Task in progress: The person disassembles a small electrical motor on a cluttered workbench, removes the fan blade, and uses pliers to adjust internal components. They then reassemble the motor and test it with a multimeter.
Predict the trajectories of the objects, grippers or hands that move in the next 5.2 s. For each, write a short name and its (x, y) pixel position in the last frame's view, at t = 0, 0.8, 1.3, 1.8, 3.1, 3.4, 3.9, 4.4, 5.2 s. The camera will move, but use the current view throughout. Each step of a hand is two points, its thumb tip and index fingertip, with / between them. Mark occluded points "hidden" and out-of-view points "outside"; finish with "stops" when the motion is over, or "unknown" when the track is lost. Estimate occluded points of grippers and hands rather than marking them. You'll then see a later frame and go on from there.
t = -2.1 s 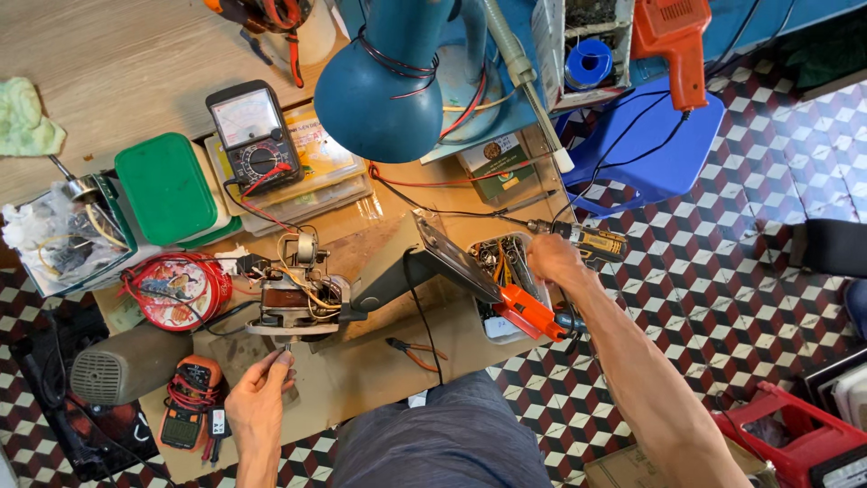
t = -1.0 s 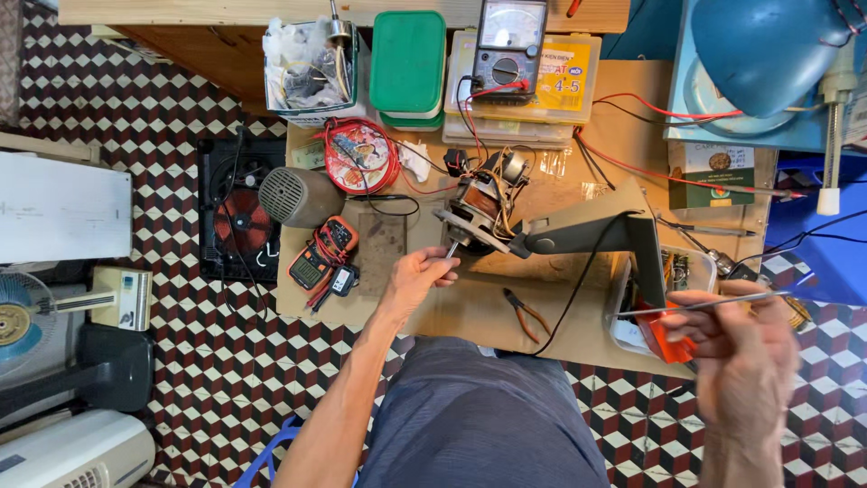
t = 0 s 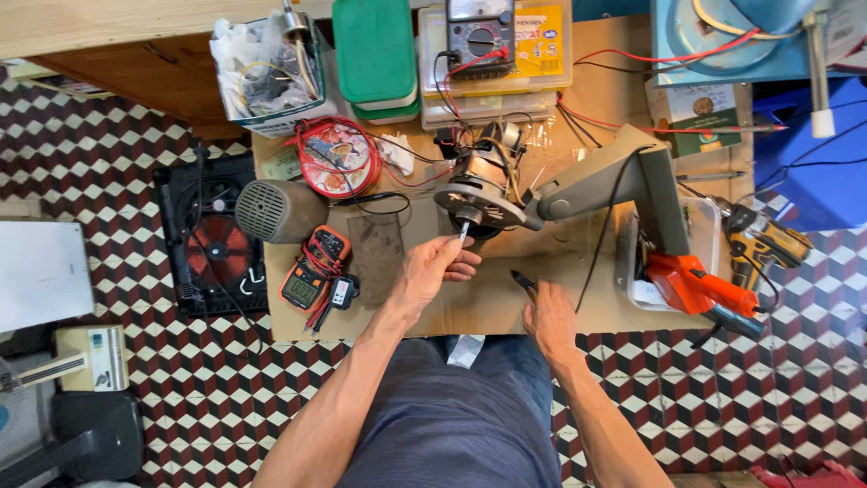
orange-handled pliers: (526, 285) (526, 289) (490, 255) (486, 252) (512, 247) (507, 243) (510, 238) (510, 274) (545, 265)
left hand: (454, 240)/(470, 242) (461, 253)/(474, 250) (463, 254)/(477, 251) (459, 256)/(475, 249) (463, 256)/(467, 244) (465, 259)/(471, 245) stops
right hand: (528, 302)/(538, 285) (511, 307)/(500, 293) (481, 277)/(484, 251) (479, 273)/(482, 250) (495, 269)/(502, 241) (485, 259)/(492, 234) (490, 258)/(499, 231) (492, 291)/(500, 308) (542, 284)/(554, 287)

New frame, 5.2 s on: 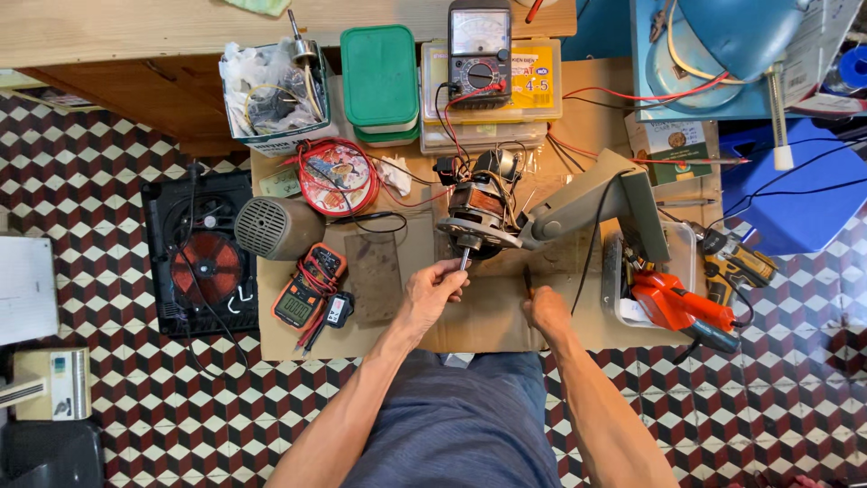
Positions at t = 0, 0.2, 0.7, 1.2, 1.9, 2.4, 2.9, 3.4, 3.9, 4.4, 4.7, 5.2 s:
orange-handled pliers: (528, 285) (525, 288) (481, 284) (473, 284) (472, 284) (473, 285) (477, 281) (488, 275) (490, 293) (481, 284) (481, 283) (490, 288)
right hand: (527, 302)/(538, 304) (521, 309)/(531, 327) (475, 297)/(472, 296) (466, 294)/(464, 303) (464, 286)/(466, 305) (465, 285)/(461, 306) (473, 289)/(485, 285) (495, 277)/(502, 270) (480, 276)/(487, 303) (471, 287)/(481, 291) (475, 285)/(485, 287) (484, 274)/(493, 296)

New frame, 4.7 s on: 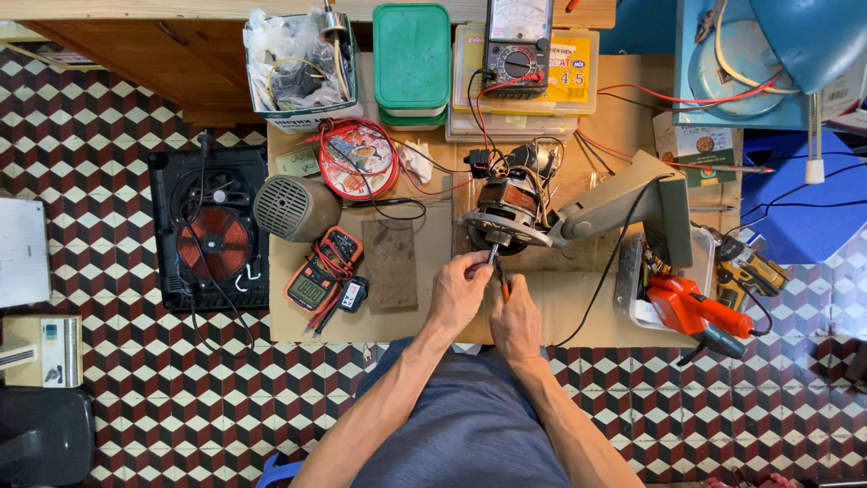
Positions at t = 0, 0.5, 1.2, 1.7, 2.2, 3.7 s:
fan motor on grey stand: (511, 202) (512, 202) (516, 200) (491, 208) stops
left hand: (488, 267)/(488, 256) (491, 266)/(488, 254) (504, 276)/(502, 263) (510, 273)/(523, 281) (516, 268)/(527, 278) (514, 274)/(517, 290)
right hand: (497, 282)/(506, 285) (510, 272)/(518, 295) (524, 260)/(521, 294) (532, 251)/(503, 292) (724, 288)/(690, 307) (729, 232)/(712, 233)

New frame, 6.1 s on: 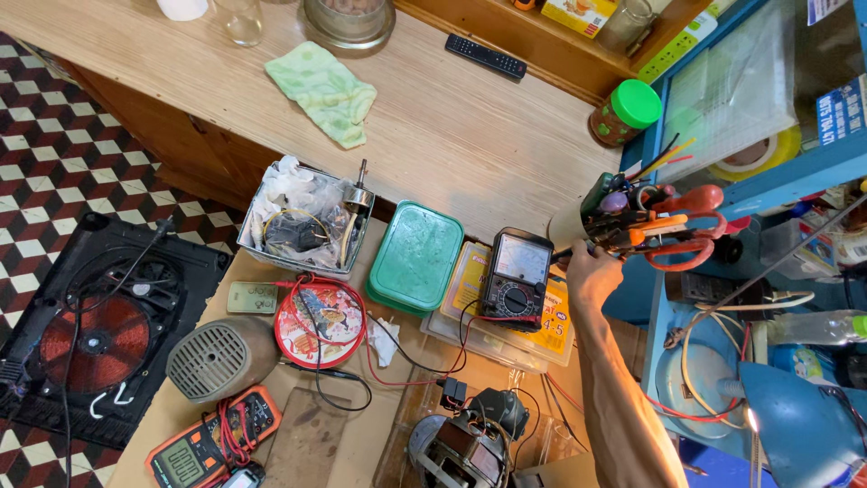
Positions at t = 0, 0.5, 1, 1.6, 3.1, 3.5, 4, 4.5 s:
blue-handled pliers: hidden (569, 266) outside outside outside outside stops
right hand: (580, 243)/(575, 257) (580, 255)/(583, 257) outside outside outside outside outside outside

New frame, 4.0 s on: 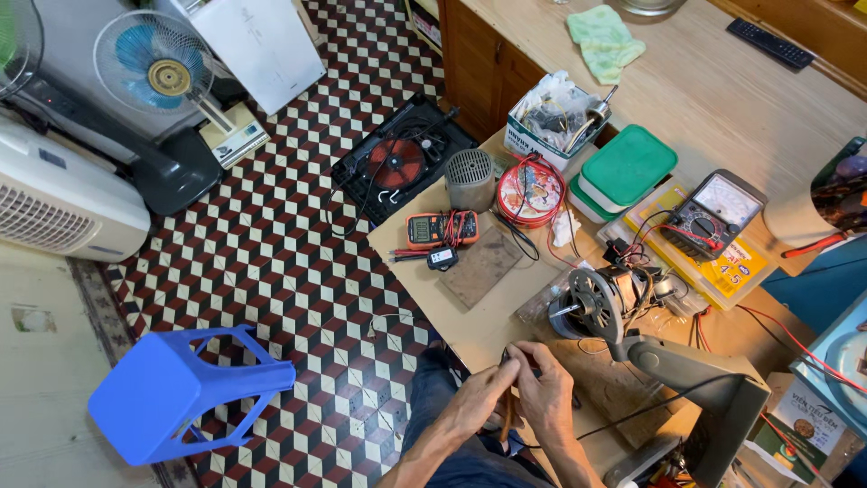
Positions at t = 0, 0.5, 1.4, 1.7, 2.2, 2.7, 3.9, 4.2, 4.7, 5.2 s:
orange-handled pliers: (508, 404) (451, 287) (516, 277) stops
round red tin: (530, 197) (530, 197) (530, 197) (511, 185) (520, 198) (521, 191) (529, 190) (521, 188) (477, 258) (461, 275)
round patterned tin lid with gold inside: (530, 191) (530, 191) (530, 191) (514, 180) (522, 194) (524, 186) (532, 186) (524, 184) (480, 254) (464, 272)
left hand: (502, 363)/(517, 392) (460, 288)/(451, 303) (482, 225)/(479, 222) (494, 193)/(483, 199) (498, 202)/(496, 216) (496, 194)/(490, 213) (505, 201)/(497, 211) (505, 201)/(495, 210) (451, 264)/(438, 257) (469, 255)/(472, 257)
right hand: (514, 354)/(516, 347) (473, 259)/(482, 258) (489, 272)/(482, 276) (480, 278)/(471, 283) (498, 245)/(490, 248) (537, 232)/(533, 230) (520, 255)/(516, 255) (511, 266)/(507, 266) (504, 289)/(503, 296) (481, 249)/(485, 250)

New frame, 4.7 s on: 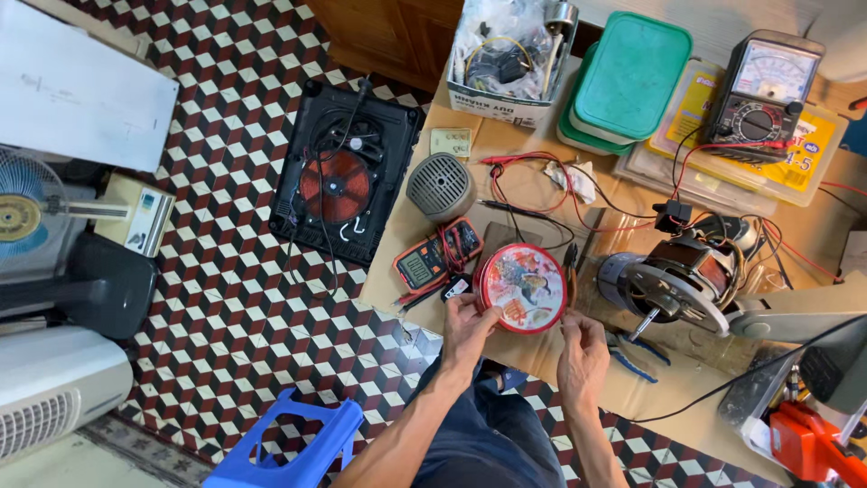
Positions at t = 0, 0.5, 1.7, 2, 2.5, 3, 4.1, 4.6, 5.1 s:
round red tin: (522, 291) (514, 317) (526, 322) (524, 325) (528, 312) (521, 267) (521, 256) (520, 255) (540, 323)
round patterned tin lid with gold inside: (523, 287) (521, 322) (528, 369) (545, 396) (552, 291) (529, 241) (521, 248) (521, 250) (540, 329)
red multimeter test lead: (528, 160) (528, 160) (528, 160) (528, 160) (528, 160) (528, 160) (528, 160) (528, 160) (523, 178)
left hand: (497, 311)/(476, 300) (507, 284)/(507, 273) (522, 250)/(509, 275) (514, 306)/(514, 281) (487, 294)/(488, 278) (485, 260)/(477, 244) (494, 250)/(486, 238) (491, 250)/(486, 246) (526, 212)/(523, 170)
right hand: (571, 317)/(569, 316) (523, 285)/(526, 279) (554, 324)/(562, 320) (580, 366)/(589, 362) (544, 306)/(553, 302) (571, 259)/(576, 240) (557, 266)/(558, 258) (547, 264)/(555, 262) (569, 348)/(566, 334)

